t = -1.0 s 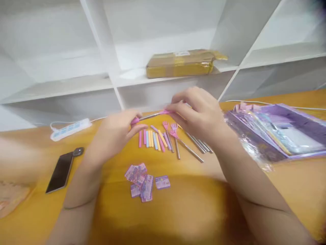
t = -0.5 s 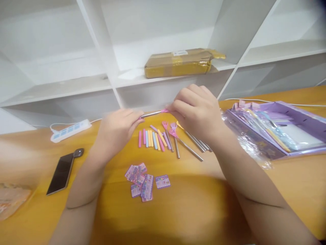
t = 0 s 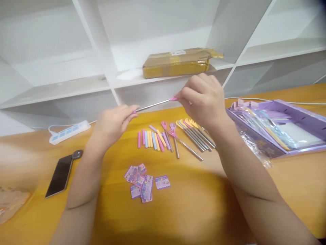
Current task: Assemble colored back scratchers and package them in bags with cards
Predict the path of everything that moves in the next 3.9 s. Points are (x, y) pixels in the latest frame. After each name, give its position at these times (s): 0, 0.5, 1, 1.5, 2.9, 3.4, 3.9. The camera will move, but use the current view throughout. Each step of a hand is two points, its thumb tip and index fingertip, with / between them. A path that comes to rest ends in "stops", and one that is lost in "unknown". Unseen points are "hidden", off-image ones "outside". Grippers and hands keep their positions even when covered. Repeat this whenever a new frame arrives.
pink telescopic back scratcher: (152, 105) (162, 88) (169, 86) (167, 86) (143, 117) (146, 116) (149, 106)
left hand: (133, 114)/(136, 110) (100, 107)/(97, 115) (83, 108)/(71, 115) (84, 108)/(75, 115) (128, 119)/(132, 125) unknown
right hand: (177, 91)/(183, 98) (223, 68)/(230, 72) (246, 56)/(258, 69) (257, 45)/(252, 68) (161, 111)/(164, 118) (164, 108)/(165, 114) (174, 93)/(179, 101)

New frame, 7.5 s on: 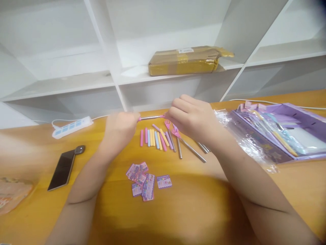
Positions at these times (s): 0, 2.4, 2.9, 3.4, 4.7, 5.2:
pink telescopic back scratcher: (149, 118) (193, 75) (194, 70) (164, 98) (137, 113) (138, 113)
clear plastic bag: hidden hidden hidden hidden (228, 132) (228, 123)
left hand: (131, 119)/(131, 126) (87, 102)/(75, 107) (74, 104)/(60, 110) (116, 113)/(116, 120) (129, 118)/(126, 126) (135, 118)/(129, 123)

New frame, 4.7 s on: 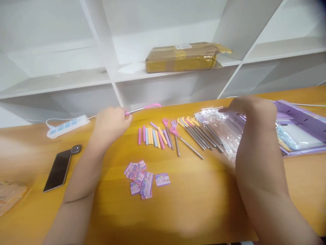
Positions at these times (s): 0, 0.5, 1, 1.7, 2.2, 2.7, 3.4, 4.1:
pink telescopic back scratcher: (133, 112) (135, 111) (152, 103) (165, 106) (176, 88) (176, 102) (177, 120) (181, 123)
clear plastic bag: (224, 129) (224, 120) (225, 99) (137, 68) (122, 59) (59, 61) (60, 78) (63, 100)
left hand: (126, 116)/(123, 125) (132, 117)/(126, 122) (155, 123)/(157, 122) (173, 126)/(168, 130) (172, 127)/(170, 130) (135, 95)/(136, 100) (123, 88)/(122, 102) (129, 101)/(138, 106)

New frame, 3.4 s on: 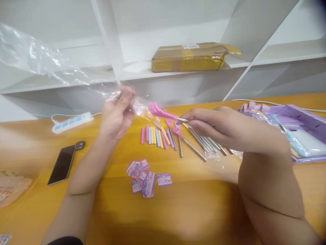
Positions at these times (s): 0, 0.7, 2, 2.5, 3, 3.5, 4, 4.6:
pink telescopic back scratcher: (183, 120) (188, 123) (180, 118) (182, 114) (180, 113) (178, 114) stops
clear plastic bag: (71, 73) (74, 94) (84, 113) (111, 119) (136, 120) (124, 125) (141, 124) (145, 125)
left hand: (132, 86)/(129, 100) (138, 99)/(146, 104) (155, 103)/(158, 105) (138, 90)/(146, 104) (142, 101)/(147, 108) (151, 98)/(161, 109) (155, 104)/(155, 103) (159, 107)/(157, 111)
right hand: (188, 124)/(193, 132) (191, 128)/(203, 140) (180, 122)/(170, 114) (183, 117)/(169, 115) (180, 115)/(169, 110) (178, 117)/(166, 110) (178, 118)/(166, 112) (176, 120)/(164, 108)

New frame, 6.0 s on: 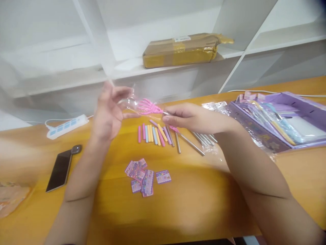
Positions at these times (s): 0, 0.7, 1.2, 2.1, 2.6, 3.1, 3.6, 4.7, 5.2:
pink telescopic back scratcher: (166, 114) (165, 113) (169, 110) (173, 109) (165, 116) (163, 107) (145, 111) (124, 109) (114, 106)
clear plastic bag: (104, 78) (79, 81) (86, 86) (84, 89) (90, 90) (78, 88) (95, 104) (119, 106) (110, 103)
left hand: (114, 76)/(131, 93) (140, 101)/(141, 103) (136, 98)/(134, 107) (137, 98)/(139, 104) (156, 113)/(155, 114) (137, 96)/(137, 100) (154, 111)/(152, 112) (158, 113)/(157, 114) (150, 106)/(149, 109)
right hand: (158, 120)/(171, 126) (164, 112)/(159, 116) (168, 110)/(160, 101) (170, 111)/(182, 119) (164, 117)/(155, 107) (178, 123)/(182, 127) (170, 119)/(179, 127) (164, 120)/(168, 120) (171, 118)/(177, 125)

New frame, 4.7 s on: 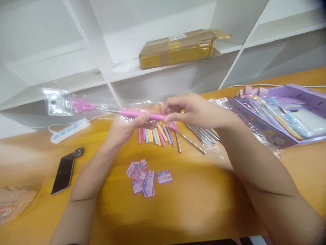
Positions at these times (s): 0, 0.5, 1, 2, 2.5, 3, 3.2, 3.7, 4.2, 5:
pink telescopic back scratcher: (120, 112) (110, 109) (121, 111) (125, 115) (126, 103) (125, 101) (129, 102) (128, 103) (138, 107) (145, 135)
clear plastic bag: (115, 109) (106, 107) (115, 108) (117, 109) (121, 99) (117, 93) (120, 93) (113, 85) (132, 91) (144, 128)
left hand: (153, 114)/(153, 115) (145, 107)/(145, 110) (150, 116)/(152, 119) (154, 123)/(154, 125) (162, 122)/(157, 114) (161, 128)/(156, 117) (162, 129)/(157, 117) (160, 134)/(157, 110) (152, 118)/(151, 114) (139, 104)/(138, 101)
right hand: (160, 120)/(165, 120) (166, 119)/(174, 125) (164, 126)/(165, 106) (155, 122)/(160, 114) (153, 113)/(157, 110) (153, 112)/(164, 118) (152, 122)/(163, 125) (154, 126)/(164, 132) (156, 131)/(158, 138) unknown

